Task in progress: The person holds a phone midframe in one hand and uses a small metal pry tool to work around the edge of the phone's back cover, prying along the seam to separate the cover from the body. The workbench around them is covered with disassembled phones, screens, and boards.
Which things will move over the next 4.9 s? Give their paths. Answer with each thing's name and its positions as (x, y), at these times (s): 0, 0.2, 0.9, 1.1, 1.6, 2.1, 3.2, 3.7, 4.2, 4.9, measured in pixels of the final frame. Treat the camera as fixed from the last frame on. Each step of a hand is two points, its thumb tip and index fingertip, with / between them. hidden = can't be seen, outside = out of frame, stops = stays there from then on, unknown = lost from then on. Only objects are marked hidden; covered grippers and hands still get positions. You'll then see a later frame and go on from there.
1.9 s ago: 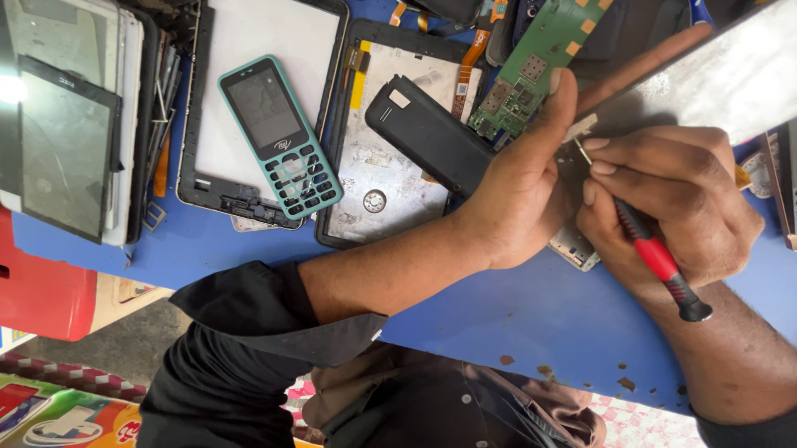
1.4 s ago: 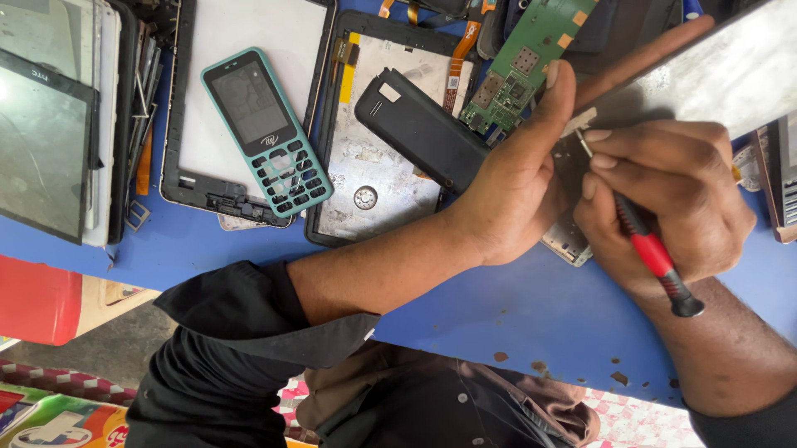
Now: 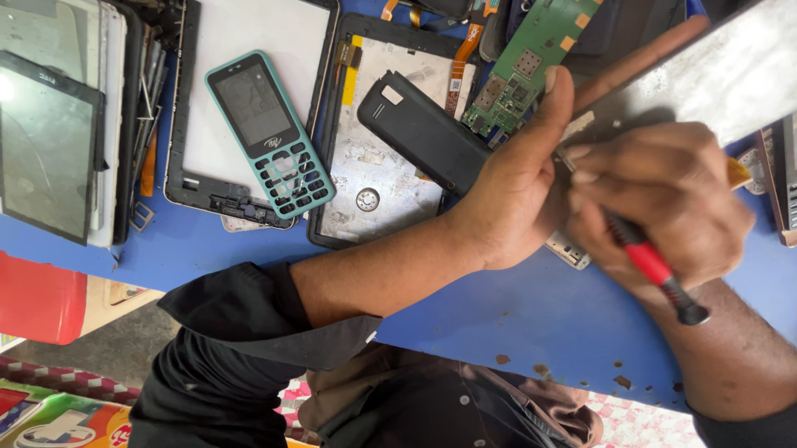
red and black screwdriver: (633, 245) (638, 241) (660, 233) (660, 234) (669, 229) (628, 250) (679, 224) (672, 226) (676, 225) (677, 221)
silver metal-backed display panel: (691, 93) (688, 92) (713, 86) (718, 83) (713, 83) (709, 92) (710, 92) (712, 89) (716, 88) (710, 83)
left hand: (549, 84)/(629, 98) (546, 84)/(627, 93) (545, 83)/(629, 93) (544, 84)/(625, 93) (546, 89)/(626, 98) (540, 77)/(634, 97) (515, 64)/(659, 67) (521, 63)/(657, 68) (526, 60)/(659, 63) (521, 63)/(654, 61)
right hand: (572, 186)/(594, 187) (587, 174)/(606, 175) (599, 165)/(620, 164) (589, 174)/(620, 174) (592, 164)/(617, 163) (547, 196)/(575, 200) (576, 224)/(618, 166) (572, 208)/(614, 167) (573, 199)/(620, 160) (574, 198)/(619, 158)

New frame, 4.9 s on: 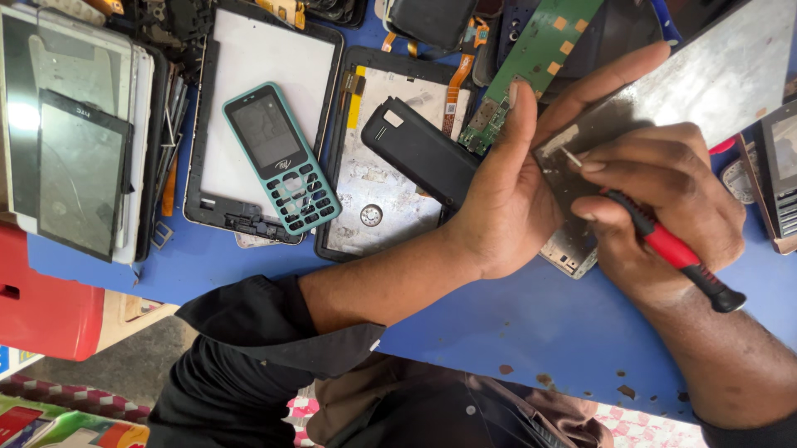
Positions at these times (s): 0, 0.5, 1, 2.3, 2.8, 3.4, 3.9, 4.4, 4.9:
right hand: (556, 211)/(596, 174) (552, 221)/(587, 179) (575, 226)/(598, 178) (565, 224)/(595, 176) (565, 229)/(590, 184) (558, 214)/(593, 179) (566, 227)/(592, 185) (564, 228)/(590, 185) (563, 212)/(591, 184)

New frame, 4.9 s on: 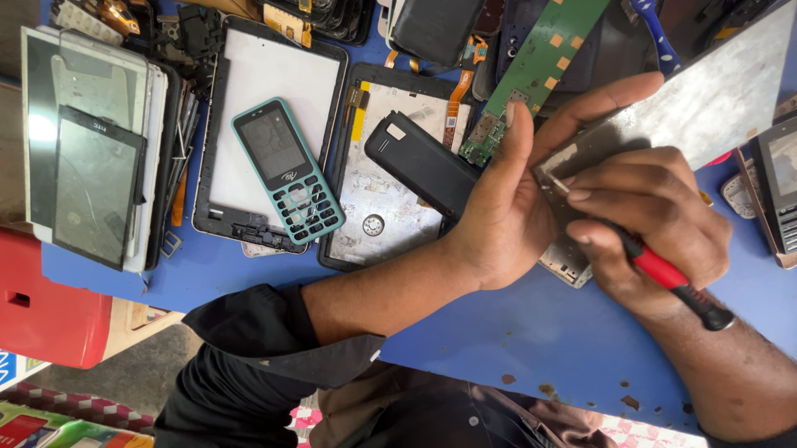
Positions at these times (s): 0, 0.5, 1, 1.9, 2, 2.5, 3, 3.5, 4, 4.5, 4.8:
red and black screwdriver: (638, 251) (642, 250) (645, 250) (668, 243) (670, 244) (708, 229) (660, 253) (665, 252) (652, 255) (659, 259) (672, 266)
silver metal-backed display panel: (666, 124) (671, 123) (671, 121) (692, 120) (691, 121) (690, 123) (684, 122) (687, 125) (673, 123) (672, 127) (669, 129)
left hand: (500, 108)/(623, 112) (503, 102)/(625, 114) (499, 107)/(628, 101) (504, 107)/(630, 115) (504, 105)/(628, 117) (508, 109)/(633, 114) (507, 106)/(638, 105) (506, 103)/(638, 113) (501, 106)/(631, 107) (498, 109)/(622, 120) (495, 118)/(617, 122)
right hand: (561, 223)/(588, 195) (560, 212)/(591, 191) (563, 202)/(597, 188) (588, 185)/(619, 176) (593, 181)/(620, 176) (665, 155)/(674, 165) (585, 198)/(615, 190) (576, 204)/(609, 190) (572, 226)/(597, 200) (612, 231)/(613, 208) (632, 274)/(617, 211)

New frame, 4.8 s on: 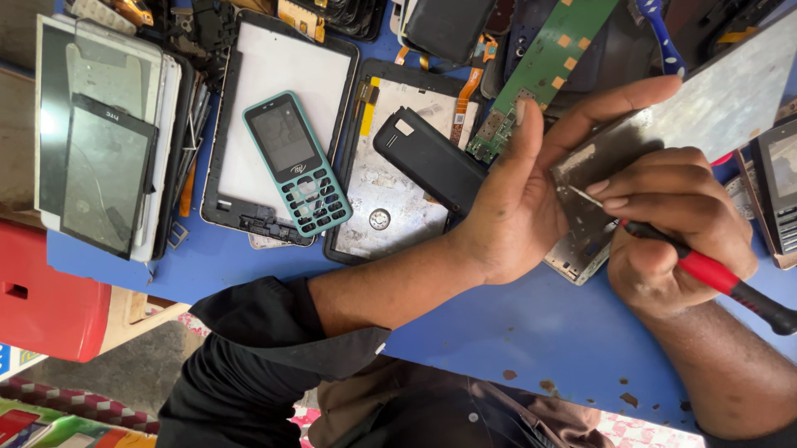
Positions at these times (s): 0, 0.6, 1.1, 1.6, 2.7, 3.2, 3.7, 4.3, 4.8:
red and black screwdriver: (680, 255) (660, 242) (665, 233) (669, 225) (635, 261) (605, 257) (614, 259) (621, 250) (625, 249)
silver metal-backed display panel: (677, 124) (653, 134) (649, 135) (653, 133) (642, 136) (657, 115) stops
left hand: (508, 112)/(626, 119) (513, 104)/(627, 116) (522, 105)/(629, 112) (530, 106)/(627, 105) (534, 100)/(617, 83) (550, 103)/(601, 68) (551, 102)/(601, 96) (544, 103)/(592, 93) (545, 106)/(591, 96)
right hand: (642, 262)/(625, 203) (626, 284)/(623, 200) (641, 271)/(633, 198) (650, 267)/(638, 191) (575, 274)/(589, 206) (532, 237)/(566, 207) (540, 252)/(575, 211) (549, 242)/(582, 202) (557, 231)/(587, 196)

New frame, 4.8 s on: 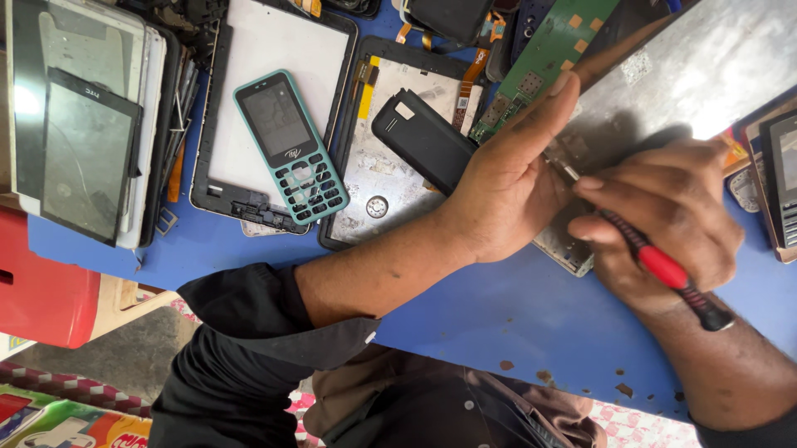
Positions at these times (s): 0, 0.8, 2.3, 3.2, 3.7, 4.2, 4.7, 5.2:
red and black screwdriver: (636, 243) (656, 236) (756, 252) (796, 302) (664, 244) (641, 251) (650, 241) (663, 229)
silver metal-backed display panel: (679, 97) (703, 95) (667, 94) (662, 79) (765, 83) (689, 117) (688, 116) (679, 117)
left hand: (557, 89)/(605, 80) (577, 70)/(637, 52) (595, 138)/(624, 139) (582, 140)/(617, 136) (605, 117)/(656, 78) (565, 92)/(638, 110) (559, 95)/(633, 118) (546, 88)/(624, 114)
right hand: (565, 223)/(598, 186) (575, 206)/(616, 174) (752, 240)/(761, 237) (777, 317)/(792, 231) (616, 201)/(655, 191) (592, 204)/(612, 195) (599, 192)/(616, 188) (601, 185)/(635, 180)

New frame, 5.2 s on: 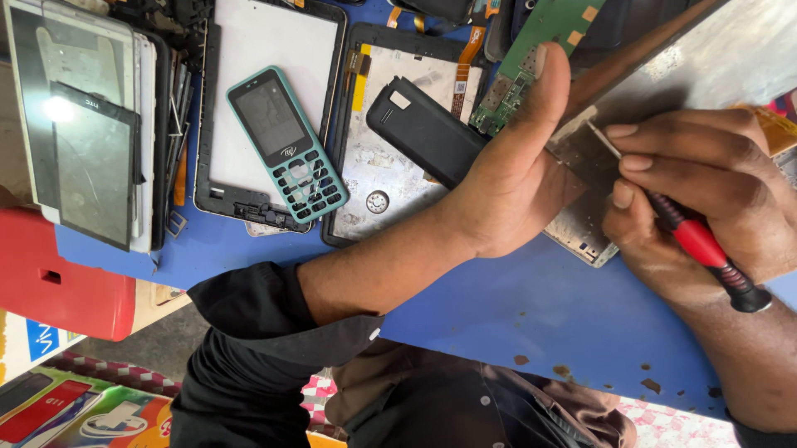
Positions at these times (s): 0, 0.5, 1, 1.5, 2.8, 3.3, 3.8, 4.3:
left hand: (542, 66)/(635, 90) (550, 71)/(633, 95) (550, 80)/(640, 107) (550, 74)/(636, 97) (550, 69)/(634, 84) (548, 77)/(633, 86) (555, 73)/(643, 84) (547, 77)/(635, 73)
right hand: (606, 172)/(644, 166) (612, 168)/(644, 162) (616, 171)/(649, 162) (601, 184)/(622, 176) (610, 178)/(636, 177) (602, 184)/(618, 174) (610, 169)/(632, 165) (607, 174)/(624, 167)

